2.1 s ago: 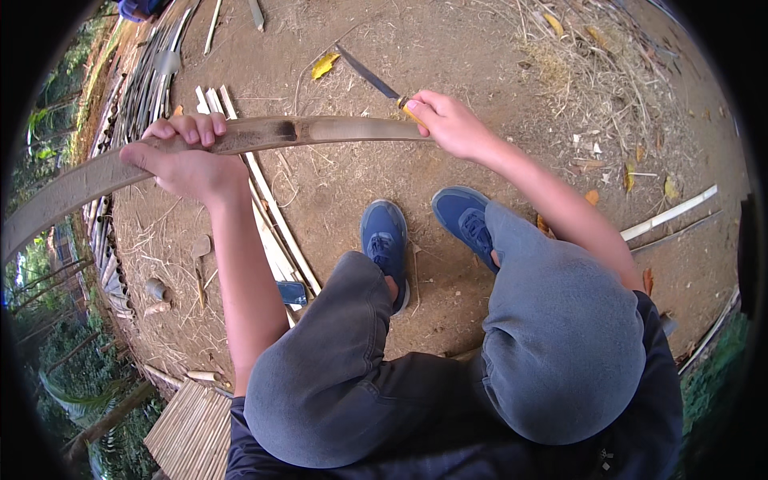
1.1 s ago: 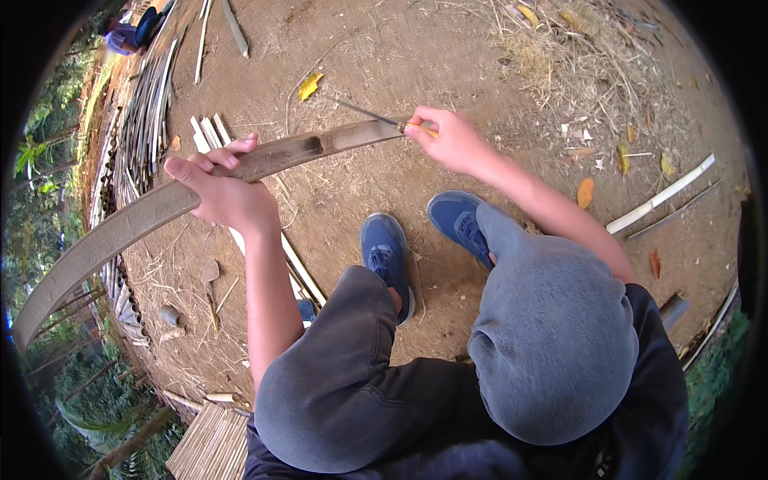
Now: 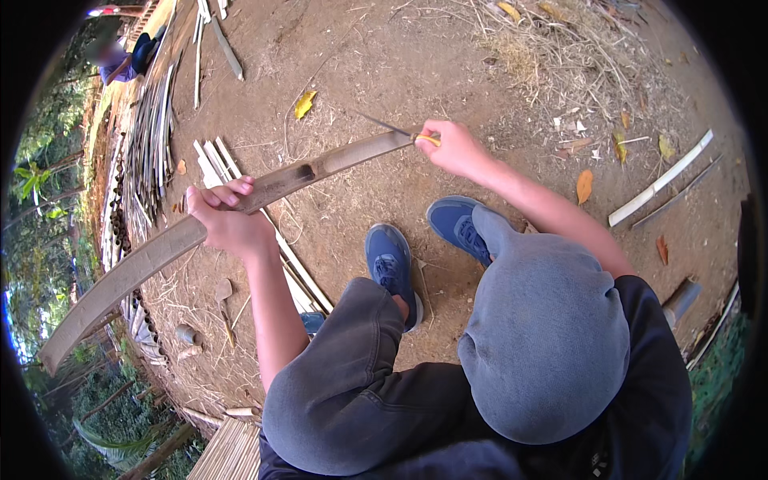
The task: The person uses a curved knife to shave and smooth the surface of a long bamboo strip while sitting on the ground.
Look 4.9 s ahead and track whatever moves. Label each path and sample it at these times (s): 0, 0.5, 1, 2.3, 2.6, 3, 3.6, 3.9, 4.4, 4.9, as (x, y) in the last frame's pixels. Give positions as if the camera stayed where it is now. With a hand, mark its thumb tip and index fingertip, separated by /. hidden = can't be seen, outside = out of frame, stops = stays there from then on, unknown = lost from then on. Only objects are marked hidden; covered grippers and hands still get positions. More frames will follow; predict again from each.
knife with yellow handle: (403, 132) (384, 152) (380, 144) (382, 139) (382, 137) (384, 142) (371, 139) (375, 134) (364, 148) (375, 152)
right hand: (423, 141)/(428, 142) (400, 150)/(405, 149) (406, 150)/(411, 148) (402, 145)/(412, 149) (396, 142)/(409, 146) (413, 144)/(424, 151) (396, 143)/(404, 144) (388, 141)/(397, 144) (388, 153)/(398, 154) (400, 155)/(410, 157)

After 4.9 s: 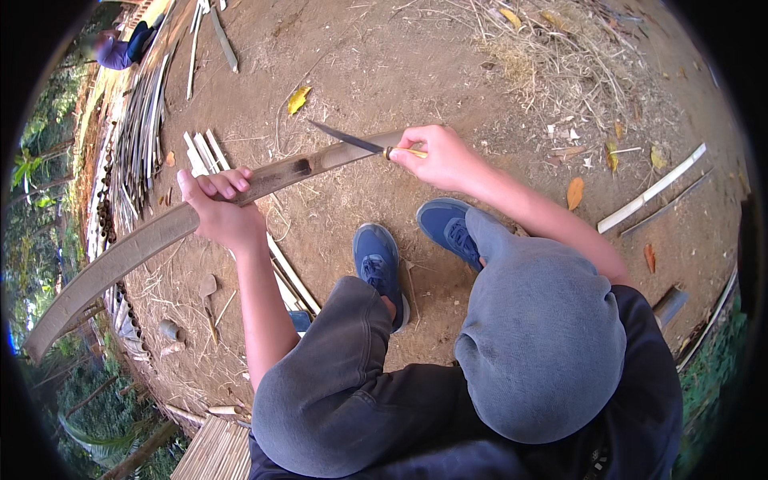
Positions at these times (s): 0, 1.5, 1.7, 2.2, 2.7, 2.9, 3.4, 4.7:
knife with yellow handle: (374, 148) (408, 131) (414, 129) (410, 132) (414, 129) (426, 126) (421, 128) (411, 128)
right hand: (399, 152)/(409, 155) (416, 148)/(422, 149) (429, 145)/(434, 147) (426, 141)/(430, 139) (426, 140)/(433, 142) (430, 136)/(435, 137) (429, 140)/(435, 142) (419, 138)/(425, 140)

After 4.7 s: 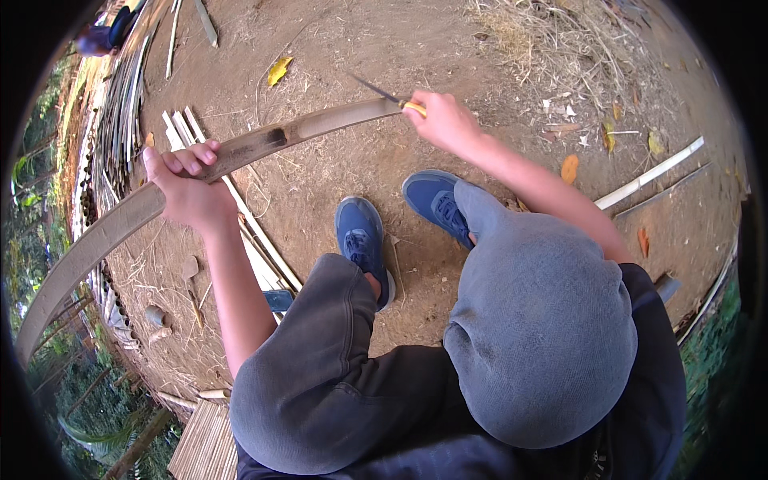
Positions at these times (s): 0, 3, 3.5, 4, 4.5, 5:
long bamboo strip: (192, 172) hidden hidden hidden (198, 157) (192, 159)
knife with yellow handle: (394, 98) (393, 87) (393, 91) (412, 94) (407, 102) (407, 100)
right hand: (402, 108)/(408, 111) (418, 106)/(417, 97) (414, 112)/(412, 102) (422, 111)/(424, 103) (424, 121)/(424, 112) (423, 120)/(422, 108)

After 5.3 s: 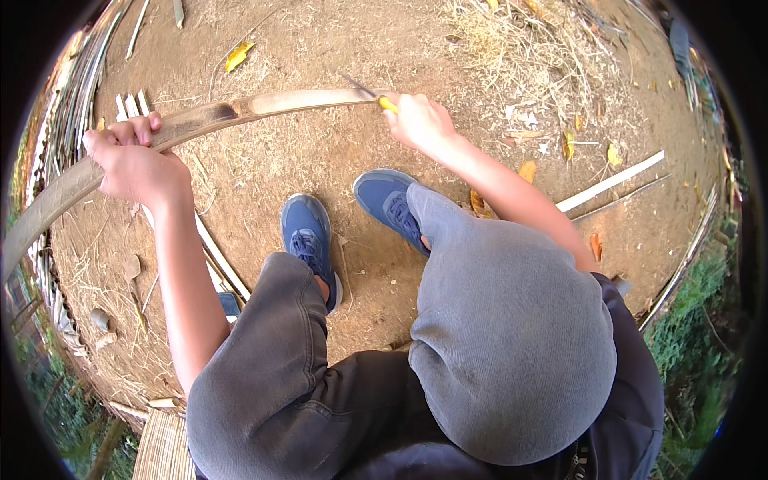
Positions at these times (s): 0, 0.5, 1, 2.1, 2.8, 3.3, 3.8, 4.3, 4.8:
long bamboo strip: (138, 143) (139, 140) (141, 136) (138, 144) (107, 148) (108, 159) (109, 169) stops
knife with yellow handle: (372, 95) (368, 95) (379, 95) (407, 103) (393, 91) (392, 93) stops
left hand: (95, 130)/(116, 145) (97, 127)/(119, 141) (94, 125)/(120, 140) (96, 123)/(121, 139) (90, 147)/(162, 108) (97, 159)/(176, 123) (99, 162)/(173, 126) (99, 164)/(169, 126) (98, 165)/(168, 130)
right hand: (389, 114)/(388, 104) (400, 110)/(400, 103) (404, 113)/(402, 108) (421, 118)/(422, 114) (413, 108)/(420, 104) (405, 119)/(413, 115) (400, 130)/(409, 120) (403, 128)/(410, 117) (409, 124)/(416, 113)

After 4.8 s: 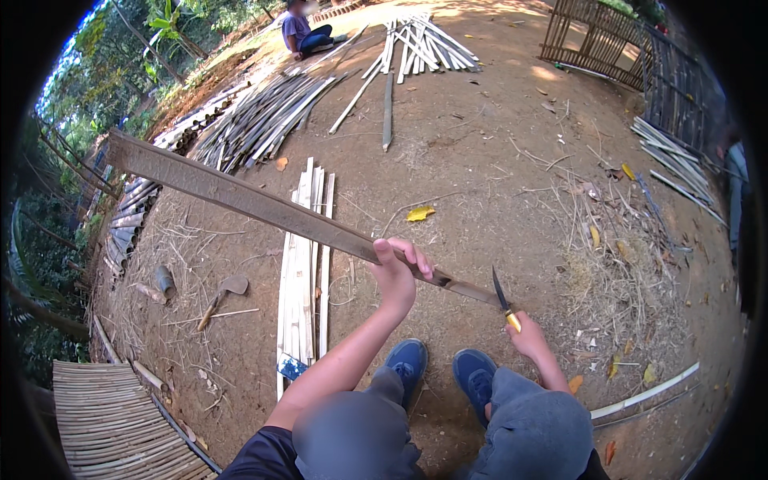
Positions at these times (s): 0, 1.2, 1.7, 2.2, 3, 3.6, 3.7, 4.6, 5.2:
long bamboo strip: (362, 246) (361, 247) (359, 247) (357, 245) (379, 252) (375, 249) (373, 248) (383, 249) (354, 247)
knife with yellow handle: (504, 304) (506, 306) (505, 306) (506, 304) (490, 291) (489, 294) (480, 293) (493, 300) (499, 273)
left hand: (369, 242)/(407, 259) (367, 242)/(407, 258) (367, 242)/(406, 258) (364, 238)/(400, 254) (336, 233)/(386, 250) (327, 234)/(375, 245) (325, 232)/(374, 245) (330, 237)/(385, 251) (299, 237)/(358, 243)
right hand: (509, 327)/(516, 320) (505, 333)/(514, 326) (508, 332)/(515, 325) (511, 330)/(516, 318) (510, 318)/(508, 312) (506, 322)/(503, 311) (504, 323)/(501, 312) (499, 321)/(503, 321) (500, 287)/(502, 293)

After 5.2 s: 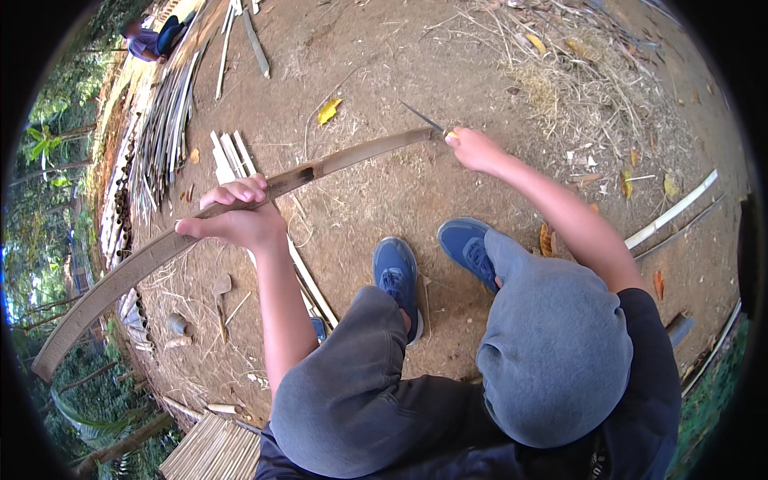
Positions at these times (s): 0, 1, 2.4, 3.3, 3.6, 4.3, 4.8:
long bamboo strip: (228, 211) (222, 207) (213, 221) (211, 215) (215, 213) (220, 207) (236, 203)
knife with yellow handle: (437, 126) (453, 131) hidden hidden (455, 134) (459, 131) (442, 160)
left hand: (174, 246)/(229, 204) (180, 230)/(231, 195) (170, 244)/(203, 212) (164, 245)/(200, 210) (165, 242)/(205, 207) (163, 239)/(217, 201) (158, 250)/(211, 207)
right hand: (447, 141)/(454, 146) (460, 149)/(468, 135) (405, 150)/(404, 122) (403, 153)/(398, 128) (448, 148)/(461, 132) (464, 144)/(477, 149) (454, 180)/(461, 176)

